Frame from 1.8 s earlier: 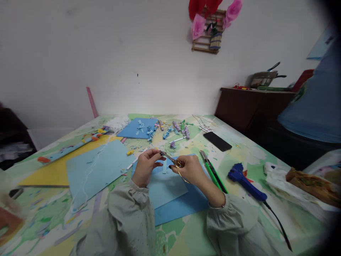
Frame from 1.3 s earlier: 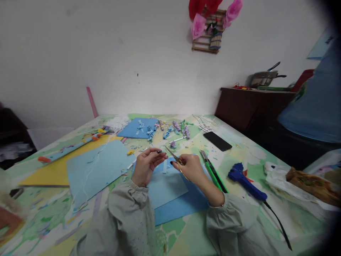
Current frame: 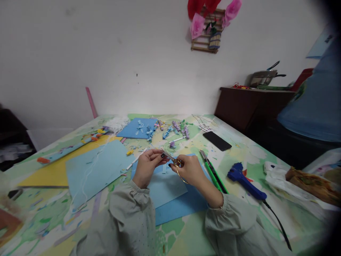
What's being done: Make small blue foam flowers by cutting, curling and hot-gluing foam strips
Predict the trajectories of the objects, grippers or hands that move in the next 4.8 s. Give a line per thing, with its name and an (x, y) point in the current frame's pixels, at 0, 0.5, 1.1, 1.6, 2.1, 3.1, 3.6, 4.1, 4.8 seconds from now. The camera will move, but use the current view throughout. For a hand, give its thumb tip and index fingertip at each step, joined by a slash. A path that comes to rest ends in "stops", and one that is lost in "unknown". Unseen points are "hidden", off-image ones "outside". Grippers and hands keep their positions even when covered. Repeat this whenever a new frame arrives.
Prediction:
gold-handled scissors: (175, 161) (175, 161) (174, 161) (176, 157) (182, 155) (172, 162) stops
small light blue foam piece: (165, 155) (164, 154) (163, 154) (170, 162) (173, 160) (166, 156) (167, 157) (166, 157) (165, 155)
left hand: (166, 154)/(163, 152) (164, 153)/(161, 151) (164, 154)/(160, 151) (171, 162)/(169, 155) (175, 162)/(173, 162) (166, 154)/(166, 154) (168, 156)/(168, 156) (167, 156)/(167, 155) (165, 153)/(165, 152)
right hand: (173, 165)/(177, 168) (173, 165)/(178, 168) (173, 166)/(178, 168) (174, 163)/(171, 162) (174, 159)/(174, 159) (170, 165)/(174, 169) (170, 165)/(173, 168) (170, 165)/(174, 170) (171, 166)/(174, 170)

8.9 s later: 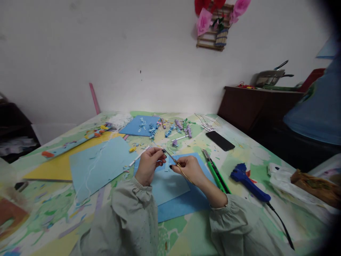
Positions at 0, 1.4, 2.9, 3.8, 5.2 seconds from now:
small light blue foam piece: (164, 151) (173, 156) (174, 156) (174, 157) (175, 159)
left hand: (166, 151)/(164, 151) (173, 156)/(172, 157) (176, 159)/(174, 159) stops
right hand: (172, 167)/(179, 172) (176, 158)/(173, 154) stops

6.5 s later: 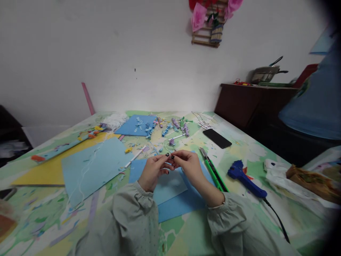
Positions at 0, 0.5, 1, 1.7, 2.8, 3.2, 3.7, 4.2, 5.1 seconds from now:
gold-handled scissors: hidden (183, 159) (185, 162) (198, 167) stops
light blue foam strip: hidden hidden (165, 163) (167, 160) (159, 156) (161, 157) (160, 159) (160, 158) (160, 153)
left hand: (173, 156)/(174, 160) (169, 170)/(164, 178) (166, 168)/(164, 167) (170, 165)/(166, 165) (162, 159)/(161, 160) (165, 162)/(163, 162) (165, 165)/(163, 167) (164, 163)/(160, 164) (163, 161)/(162, 161)
right hand: (173, 157)/(171, 156) (186, 158)/(184, 157) (187, 165)/(188, 161) (172, 162)/(166, 160) (164, 168)/(164, 165) (165, 167)/(168, 162) (164, 169)/(168, 163) (164, 168)/(167, 163) (169, 163)/(169, 158)

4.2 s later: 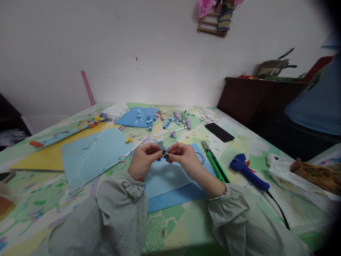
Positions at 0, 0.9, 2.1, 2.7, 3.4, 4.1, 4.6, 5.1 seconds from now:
gold-handled scissors: (200, 156) (200, 156) (174, 155) (172, 156) (172, 156) (176, 150) (173, 153) (173, 154)
light blue foam strip: (161, 146) (162, 142) (158, 137) (156, 144) (155, 144) (159, 146) (160, 147) (161, 149)
left hand: (166, 152)/(162, 153) (165, 150)/(163, 150) (156, 145)/(156, 143) (159, 148)/(159, 147) (159, 148)/(159, 148) (160, 146)/(160, 144) (163, 149)/(160, 146) (163, 151)/(160, 147)
right hand: (166, 156)/(168, 152) (171, 152)/(171, 147) (167, 161)/(175, 163) (166, 162)/(177, 165) (166, 162)/(177, 166) (168, 152)/(175, 158) stops

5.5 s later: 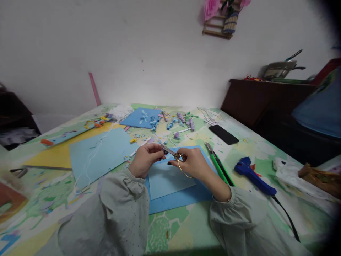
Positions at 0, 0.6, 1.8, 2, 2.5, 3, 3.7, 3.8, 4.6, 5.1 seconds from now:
light blue foam strip: (166, 151) (166, 150) (164, 146) (165, 147) (165, 146) (165, 150) (165, 151) (164, 151) (164, 151) (172, 156)
right hand: (170, 162)/(177, 160) (170, 161)/(178, 161) (173, 156)/(183, 159) (173, 155)/(184, 159) (172, 157)/(182, 159) (170, 162)/(179, 159) (171, 162)/(180, 160) (171, 162)/(181, 160) (172, 162)/(183, 162) (173, 157)/(173, 157)

